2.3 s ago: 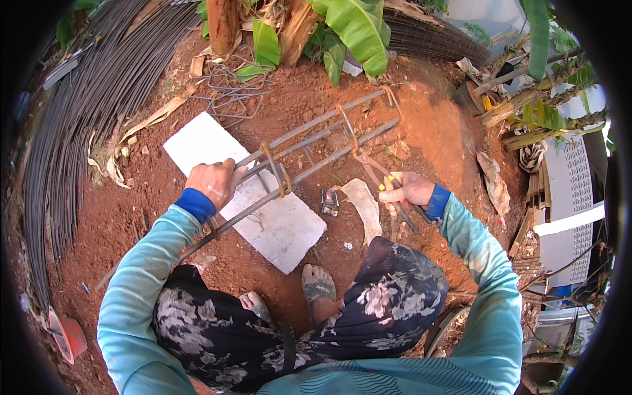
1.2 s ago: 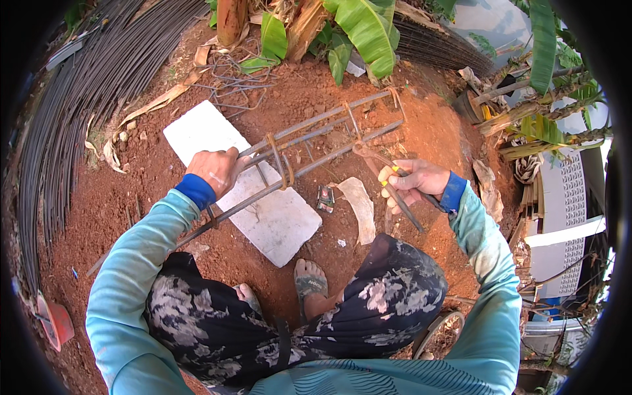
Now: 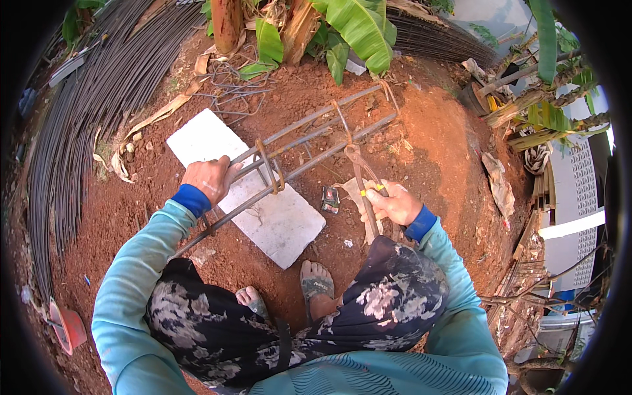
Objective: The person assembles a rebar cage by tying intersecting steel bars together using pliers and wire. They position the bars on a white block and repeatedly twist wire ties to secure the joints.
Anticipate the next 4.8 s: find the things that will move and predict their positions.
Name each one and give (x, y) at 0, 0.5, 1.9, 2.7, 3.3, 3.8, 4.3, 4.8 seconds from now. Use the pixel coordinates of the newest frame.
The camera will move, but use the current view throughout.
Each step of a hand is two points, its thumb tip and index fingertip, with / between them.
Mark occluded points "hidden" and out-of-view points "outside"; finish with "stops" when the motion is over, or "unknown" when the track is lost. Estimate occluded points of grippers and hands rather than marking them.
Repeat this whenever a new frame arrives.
rebar cage: (267, 171) (266, 171) (256, 167) (270, 200) (257, 195) (267, 203) (263, 201) (246, 203)
pliers with yellow bands: (366, 182) (368, 163) (409, 144) (397, 221) (376, 244) (423, 265) (388, 251) (366, 251)
left hand: (238, 167)/(222, 172) (237, 166)/(220, 169) (217, 170)/(200, 174) (219, 256)/(209, 254) (192, 243)/(185, 242) (218, 261)/(211, 259) (210, 260)/(205, 253) (200, 266)/(194, 257)
right hand: (367, 191)/(362, 192) (373, 163)/(376, 167) (403, 152)/(411, 163) (395, 226)/(388, 239) (377, 248)/(369, 252) (423, 269)/(414, 266) (384, 257)/(378, 260) (364, 266)/(359, 258)

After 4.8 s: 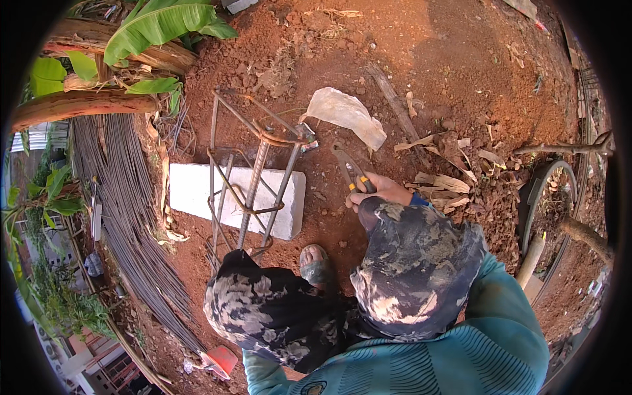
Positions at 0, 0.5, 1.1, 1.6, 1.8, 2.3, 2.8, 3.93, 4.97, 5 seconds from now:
rebar cage: (245, 197) (244, 201) (244, 199) (251, 199) (254, 196) (252, 195) (250, 207) (252, 208) (250, 215) (251, 215)
pliers with yellow bands: (353, 176) (330, 182) (329, 183) (347, 119) (335, 115) (319, 124) (316, 125) (371, 123) (385, 165) (389, 172)
left hand: (243, 270)/(236, 266) (238, 267)/(231, 268) (237, 269)/(229, 266) (244, 268)/(235, 263) (244, 268)/(234, 262) (245, 267)/(235, 260) (259, 282)/(241, 273) (261, 254)/(254, 248) (275, 249)/(262, 246) (275, 248)/(263, 248)
right hand: (354, 197)/(353, 186) (342, 201)/(323, 184) (332, 191)/(329, 189) (374, 121)/(356, 106) (364, 105)/(341, 92) (340, 110)/(322, 102) (323, 106)/(311, 106) (384, 130)/(374, 106) (394, 178)/(395, 160) (393, 182)/(393, 164)

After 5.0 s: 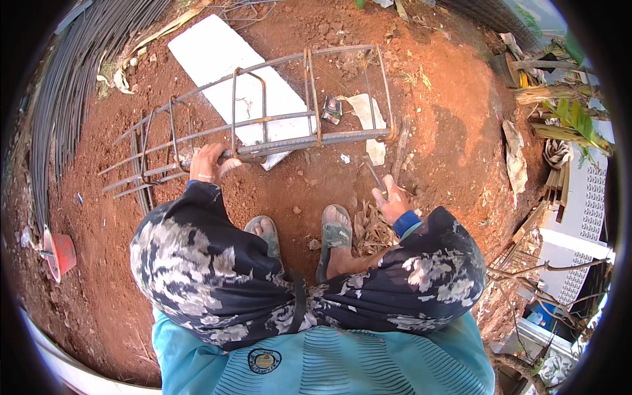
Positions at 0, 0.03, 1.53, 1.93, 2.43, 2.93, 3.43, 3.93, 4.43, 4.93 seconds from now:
rebar cage: (247, 117) (247, 117) (224, 69) (217, 69) (218, 70) (217, 72) (217, 75) (213, 80) stops
pliers with yellow bands: (376, 178) (374, 184) (317, 58) (315, 94) (291, 98) (278, 92) (281, 99) (298, 99) (310, 112) (319, 89)
left hand: (240, 165)/(223, 153) (240, 165)/(222, 156) (186, 53)/(178, 75) (182, 52)/(175, 76) (185, 56)/(179, 71) (187, 58)/(181, 75) (187, 62)/(181, 78) (183, 70)/(180, 84) (179, 79)/(177, 89) (181, 76)/(176, 89)
right hand: (377, 191)/(384, 181) (374, 193)/(381, 182) (325, 83)/(337, 82) (316, 91)/(312, 107) (292, 80)/(277, 102) (290, 62)/(265, 87) (287, 73)/(258, 105) (299, 86)/(285, 115) (303, 99)/(309, 127) (336, 106)/(330, 83)

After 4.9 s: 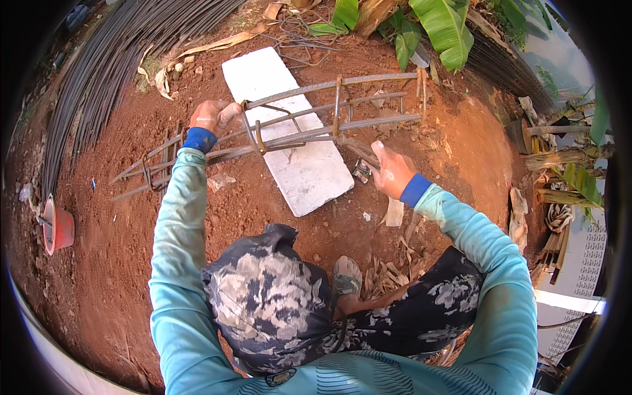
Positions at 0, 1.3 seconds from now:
rebar cage: (271, 124) (257, 109)
pliers with yellow bands: (363, 154) (347, 133)
left hand: (244, 109)/(230, 118) (227, 92)/(216, 109)
right hand: (375, 173)/(374, 151) (349, 145)/(355, 139)

